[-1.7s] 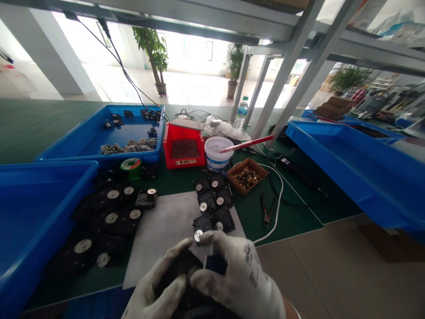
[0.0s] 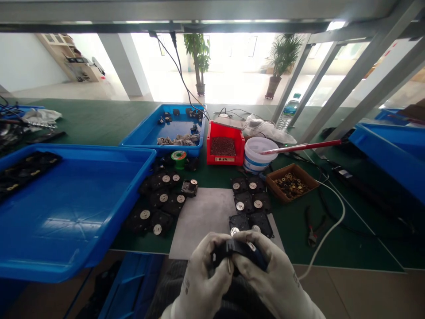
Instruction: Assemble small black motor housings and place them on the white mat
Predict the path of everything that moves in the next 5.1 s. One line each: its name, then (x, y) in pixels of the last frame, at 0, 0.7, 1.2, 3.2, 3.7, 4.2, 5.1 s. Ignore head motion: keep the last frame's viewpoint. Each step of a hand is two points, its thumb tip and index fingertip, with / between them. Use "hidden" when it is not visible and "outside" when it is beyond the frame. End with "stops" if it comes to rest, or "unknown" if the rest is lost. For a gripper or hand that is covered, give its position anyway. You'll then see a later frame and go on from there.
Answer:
black motor housing with silver disc: (232, 253) (230, 252) (230, 257) hidden hidden (226, 258) (226, 261)
small blue corded tool: (256, 257) (257, 252) (285, 249) (258, 265) (260, 267) (262, 267) (266, 269)
left hand: (229, 255)/(236, 249) (222, 273)/(229, 228) (235, 273)/(236, 235) unknown
right hand: (236, 253)/(234, 244) (240, 257)/(231, 241) (279, 236)/(264, 230) (242, 260)/(241, 264) (241, 262)/(240, 265) unknown

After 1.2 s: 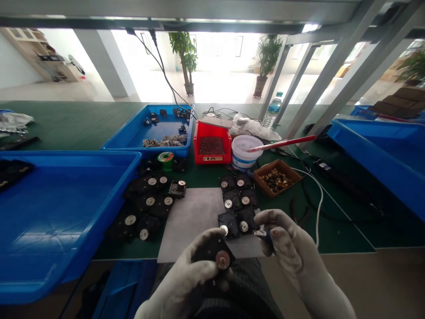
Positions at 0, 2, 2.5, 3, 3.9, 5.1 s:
small blue corded tool: (267, 241) (245, 260) (246, 261) stops
right hand: (261, 229)/(250, 225) (229, 257)/(228, 260) (228, 259)/(227, 261) unknown

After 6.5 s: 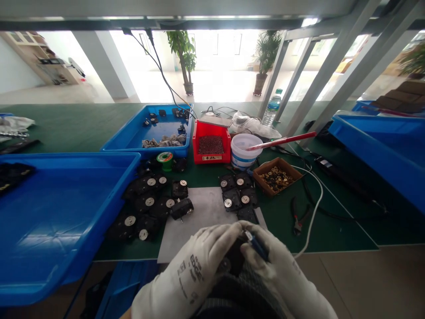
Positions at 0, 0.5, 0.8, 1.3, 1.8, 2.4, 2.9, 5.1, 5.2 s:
black motor housing with silver disc: (232, 257) (226, 271) (224, 251) (225, 252) (225, 255) (223, 261) (220, 264) hidden hidden
small blue corded tool: (258, 246) (256, 270) (245, 245) (252, 246) (244, 251) (244, 256) (254, 266) (259, 256) (262, 260)
left hand: (222, 261)/(237, 226) (232, 291)/(232, 252) (227, 254)/(229, 240) (223, 261)/(221, 231) (231, 264)/(227, 235) (236, 270)/(232, 244) (225, 271)/(225, 240) unknown
right hand: (243, 242)/(238, 229) (235, 266)/(231, 259) (227, 243)/(225, 244) (234, 242)/(232, 237) (230, 253)/(226, 243) (230, 261)/(220, 251) (239, 248)/(241, 264) (250, 241)/(245, 252) (249, 245)/(247, 257)

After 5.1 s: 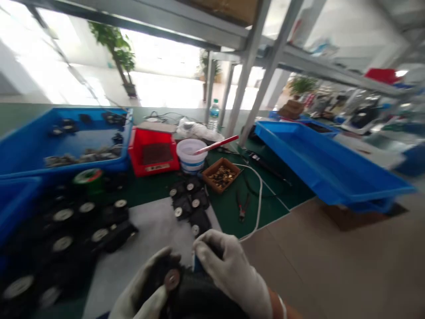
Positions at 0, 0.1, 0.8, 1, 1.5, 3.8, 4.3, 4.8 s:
small blue corded tool: (205, 255) (207, 258) (196, 266) (196, 266) (196, 266) hidden hidden (195, 268)
right hand: (195, 245)/(193, 257) (194, 249)/(194, 261) (181, 259)/(184, 275) stops

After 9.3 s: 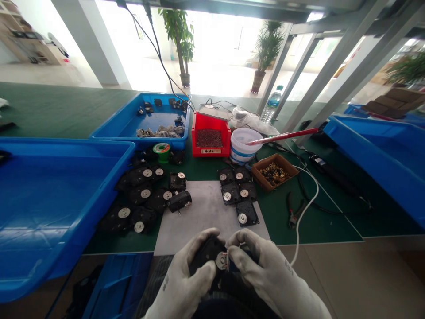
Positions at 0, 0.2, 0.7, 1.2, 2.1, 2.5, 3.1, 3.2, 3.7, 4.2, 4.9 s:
black motor housing with silver disc: (211, 255) (210, 255) (210, 254) (205, 241) (187, 200) stops
black motor housing with silver disc: (230, 194) (230, 194) (230, 194) (230, 194) (230, 193) (221, 208) (221, 249) (222, 253) (222, 249) (206, 243) (214, 258)
small blue corded tool: (240, 256) (240, 255) (241, 255) (243, 250) (284, 236) (281, 233) (258, 254) (258, 257) (252, 252) (261, 250) (243, 257)
left hand: (218, 259)/(216, 234) (216, 258)/(216, 233) (216, 259)/(216, 233) (204, 231)/(210, 218) (228, 203)/(229, 192) (211, 213)/(220, 208) (227, 262)/(226, 232) (229, 263)/(229, 237) (229, 253)/(228, 231) (201, 240)/(208, 217) (219, 267)/(220, 234)
right hand: (227, 249)/(229, 256) (228, 245)/(229, 255) (226, 250)/(228, 257) (233, 235)/(235, 244) (259, 227)/(273, 237) (252, 223)/(253, 217) (232, 243)/(230, 231) (231, 249)/(229, 235) (232, 240)/(232, 235) (255, 235)/(246, 238) (231, 245)/(231, 255)

